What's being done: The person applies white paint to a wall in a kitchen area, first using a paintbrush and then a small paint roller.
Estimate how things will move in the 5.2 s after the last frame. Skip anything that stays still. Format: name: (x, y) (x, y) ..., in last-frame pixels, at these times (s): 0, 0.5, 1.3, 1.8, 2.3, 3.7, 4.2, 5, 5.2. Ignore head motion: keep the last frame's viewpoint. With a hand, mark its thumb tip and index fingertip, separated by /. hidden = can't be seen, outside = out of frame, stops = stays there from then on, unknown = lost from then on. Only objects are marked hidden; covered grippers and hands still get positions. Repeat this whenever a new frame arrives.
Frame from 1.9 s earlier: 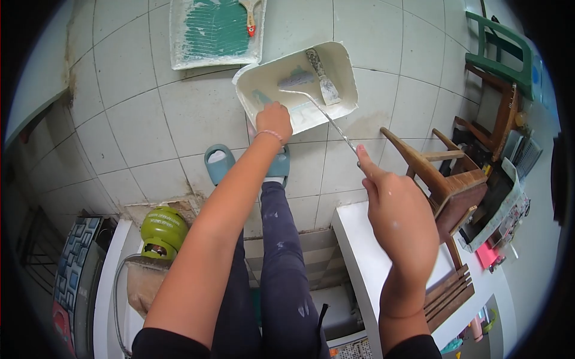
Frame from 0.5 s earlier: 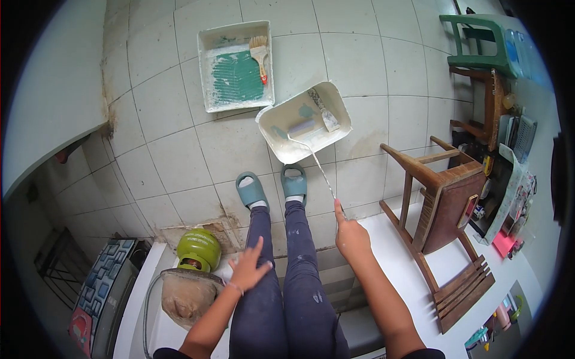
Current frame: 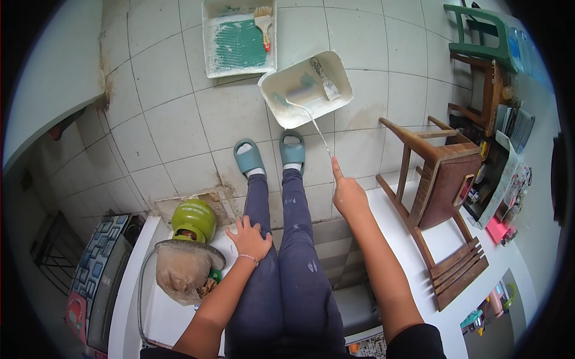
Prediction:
small long-handled paint roller: (318, 130) (320, 130) (326, 143) (323, 143) (320, 131) (329, 163) outside outside outside
left hand: (267, 235)/(259, 232) (261, 258)/(242, 235) (268, 247)/(242, 214) (269, 246)/(246, 216) (273, 246)/(249, 218) (271, 243)/(252, 218) (228, 276)/(218, 265) outside/(308, 358) outside
right hand: (342, 190)/(335, 157) (351, 180)/(340, 152) (351, 189)/(342, 166) (349, 194)/(336, 166) (345, 180)/(331, 156) (339, 232)/(345, 226) (400, 328)/(423, 328) outside outside

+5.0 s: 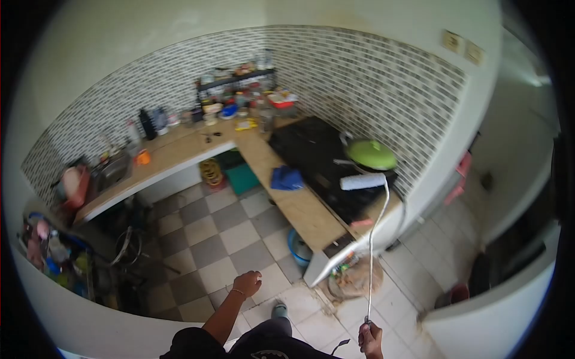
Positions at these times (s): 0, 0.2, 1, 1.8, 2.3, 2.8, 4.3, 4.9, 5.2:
small long-handled paint roller: (371, 251) (292, 189) (201, 149) hidden hidden (47, 180) (31, 125) (34, 120) (40, 98)
left hand: (259, 282)/(259, 277) (220, 256)/(220, 251) (185, 209)/(185, 209) (106, 241)/(105, 238) (40, 204)/(37, 200) unknown
right hand: (365, 323)/(360, 331) (317, 261)/(315, 274) (221, 186)/(227, 195) (126, 180)/(132, 184) (87, 173)/(92, 177) (46, 177)/(49, 184) (35, 136)/(36, 142) (35, 134)/(35, 139) (38, 115)/(38, 120)

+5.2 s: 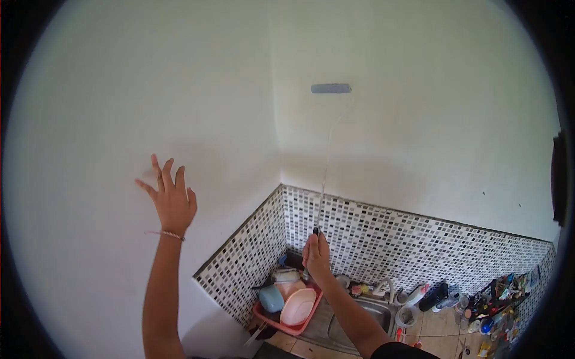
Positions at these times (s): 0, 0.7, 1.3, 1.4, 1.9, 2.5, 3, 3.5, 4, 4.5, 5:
small long-handled paint roller: (325, 171) (319, 146) (317, 134) (317, 103) (327, 72) (324, 98) (335, 16) (334, 41) (327, 88) (325, 160) (302, 36)
left hand: (184, 190)/(181, 168) (189, 166)/(190, 150) (187, 168)/(189, 152) stops
right hand: (314, 234)/(308, 246) (300, 197)/(295, 203) (299, 179)/(293, 190) (301, 139)/(294, 153) (318, 98)/(315, 113) (308, 140)/(307, 148) (332, 37)/(330, 57) (328, 70)/(331, 84) (318, 127)/(319, 137) (315, 204)/(317, 206) (296, 64)/(298, 75)

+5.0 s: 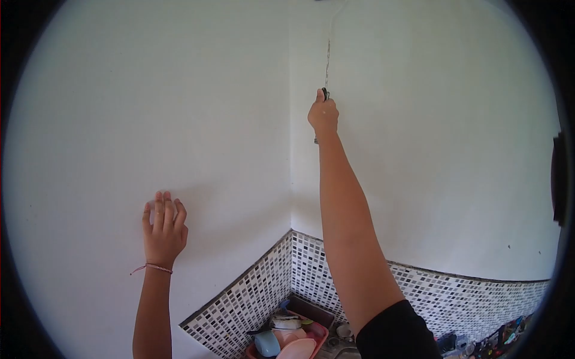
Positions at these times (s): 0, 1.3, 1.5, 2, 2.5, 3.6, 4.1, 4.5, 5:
small long-handled paint roller: (328, 58) (308, 221) (305, 227) (294, 162) (289, 187) (298, 139) (302, 257) (314, 141) (363, 127)
left hand: (174, 221)/(173, 202) (174, 221)/(174, 201) (175, 221)/(175, 202) (174, 221)/(175, 202) (175, 221)/(176, 202) (185, 225)/(188, 223) stops
right hand: (319, 93)/(321, 108) (293, 272)/(297, 274) (289, 277)/(291, 278) (277, 213)/(282, 216) (268, 234)/(270, 235) (276, 185)/(274, 201) (277, 297)/(278, 299) (287, 192)/(285, 201) (333, 183)/(327, 199)

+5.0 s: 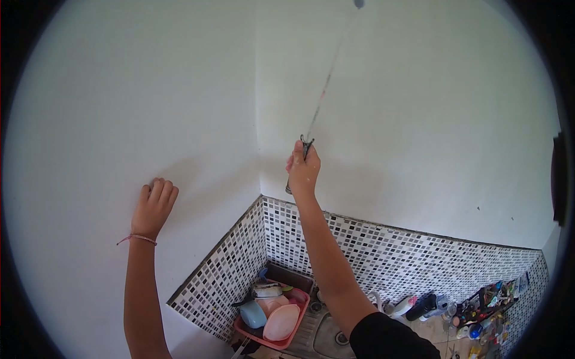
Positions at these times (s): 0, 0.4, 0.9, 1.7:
small long-handled paint roller: (325, 88) (326, 134) (331, 116) (315, 151)
right hand: (299, 139)/(294, 155) (323, 178)/(310, 200) (332, 154)/(321, 179) (308, 192)/(295, 213)

